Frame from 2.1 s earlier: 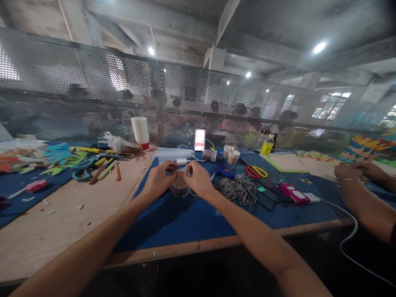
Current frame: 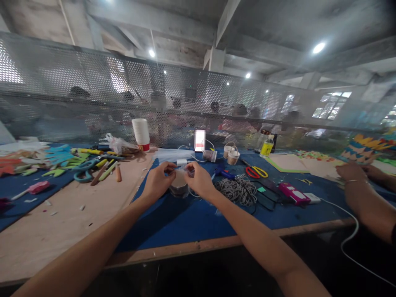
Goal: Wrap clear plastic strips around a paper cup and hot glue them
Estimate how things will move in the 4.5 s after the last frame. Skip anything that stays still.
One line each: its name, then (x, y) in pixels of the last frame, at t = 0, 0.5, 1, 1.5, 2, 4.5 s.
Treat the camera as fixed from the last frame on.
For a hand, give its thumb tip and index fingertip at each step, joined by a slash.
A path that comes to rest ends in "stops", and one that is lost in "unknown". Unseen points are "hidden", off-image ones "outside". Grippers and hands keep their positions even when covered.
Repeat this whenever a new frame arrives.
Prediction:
clear plastic strip: (182, 171) (183, 172) (185, 172) (189, 180) (190, 183) (191, 184)

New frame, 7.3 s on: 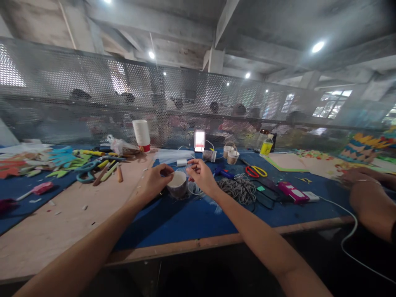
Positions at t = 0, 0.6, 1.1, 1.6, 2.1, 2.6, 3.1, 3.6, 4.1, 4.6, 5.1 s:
brown paper cup: (177, 184) (171, 176) (170, 175) (174, 178) (175, 179) (176, 180) (176, 182) (177, 182) (176, 180) stops
clear plastic strip: (191, 183) (192, 183) (191, 184) (192, 185) (193, 185) (192, 184) (194, 191) (200, 190) stops
blue hot glue gun: (225, 173) (225, 173) (225, 173) (225, 173) (225, 173) (225, 173) (225, 173) (223, 172) (221, 172) (230, 163) (206, 161)
left hand: (173, 174)/(173, 173) (166, 168)/(165, 166) (165, 167)/(164, 165) (169, 170)/(169, 168) (170, 171)/(171, 169) (171, 171)/(173, 170) (171, 175)/(173, 160) (172, 172)/(173, 167) (173, 171)/(170, 166) (170, 171)/(167, 166) (169, 170)/(166, 166)
right hand: (187, 169)/(188, 164) (188, 166)/(187, 165) (185, 173)/(183, 168) (189, 169)/(186, 168) (188, 170)/(191, 168) (185, 169)/(183, 166) (179, 168)/(166, 167) (192, 157)/(189, 156) (223, 174)/(225, 170) (227, 167)/(227, 163) (204, 169)/(204, 168)

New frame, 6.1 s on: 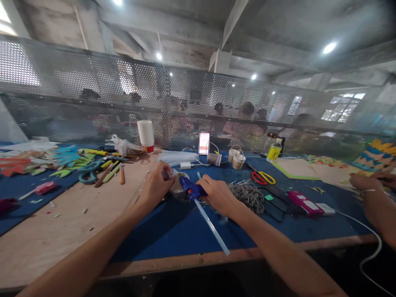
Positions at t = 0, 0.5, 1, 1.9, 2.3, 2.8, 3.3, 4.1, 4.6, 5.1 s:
brown paper cup: (178, 187) (178, 187) (179, 186) (178, 184) (178, 182) (178, 181) (179, 182) (186, 187) stops
clear plastic strip: (217, 214) (220, 217) (220, 218) (220, 217) (220, 216) (212, 203) (209, 201) (211, 201) (210, 199) (208, 197)
blue hot glue gun: (191, 189) (191, 189) (193, 189) (195, 188) (195, 188) (205, 177) (219, 169) (225, 176) hidden hidden
left hand: (173, 176)/(170, 173) (175, 175)/(172, 171) (175, 175)/(172, 170) (173, 175)/(171, 169) (173, 174)/(171, 168) (172, 172)/(169, 167) (175, 172)/(169, 167) (181, 176)/(178, 165) (181, 176)/(173, 156) (180, 177)/(178, 176)
right hand: (200, 196)/(197, 186) (200, 196)/(200, 187) (201, 193)/(201, 187) (206, 190)/(205, 188) (204, 191)/(205, 187) (200, 186)/(202, 184) (214, 173)/(218, 170) (227, 180)/(231, 173) (173, 173)/(171, 165) (195, 167)/(195, 166)

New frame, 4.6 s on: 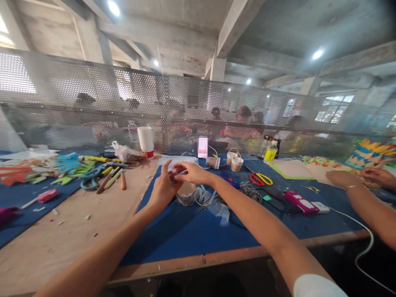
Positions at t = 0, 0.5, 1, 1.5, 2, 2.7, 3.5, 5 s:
left hand: (182, 180)/(174, 160) (181, 180)/(179, 180) (182, 180)/(182, 180) (185, 178)/(186, 179) (186, 177)/(185, 179) (185, 178)/(183, 179) (187, 178)/(189, 179) (188, 180)/(191, 180)
right hand: (175, 177)/(172, 169) (195, 171)/(196, 169) (192, 174)/(195, 178) (194, 177)/(197, 183) (194, 177)/(198, 184) (194, 180)/(194, 181) stops

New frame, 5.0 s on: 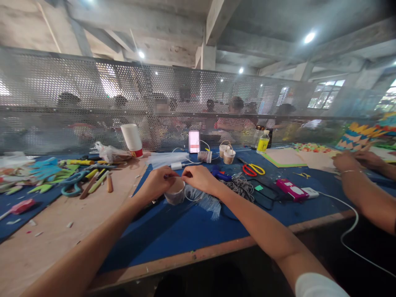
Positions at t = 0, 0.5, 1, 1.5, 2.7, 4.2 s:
clear plastic strip: (202, 199) (202, 199) (203, 202) (201, 203) (199, 197) (193, 192)
right hand: (182, 178)/(182, 179) (182, 178)/(182, 179) (183, 178)/(183, 179) (184, 179)/(180, 180) (186, 172)/(186, 176) (182, 188)/(183, 190)

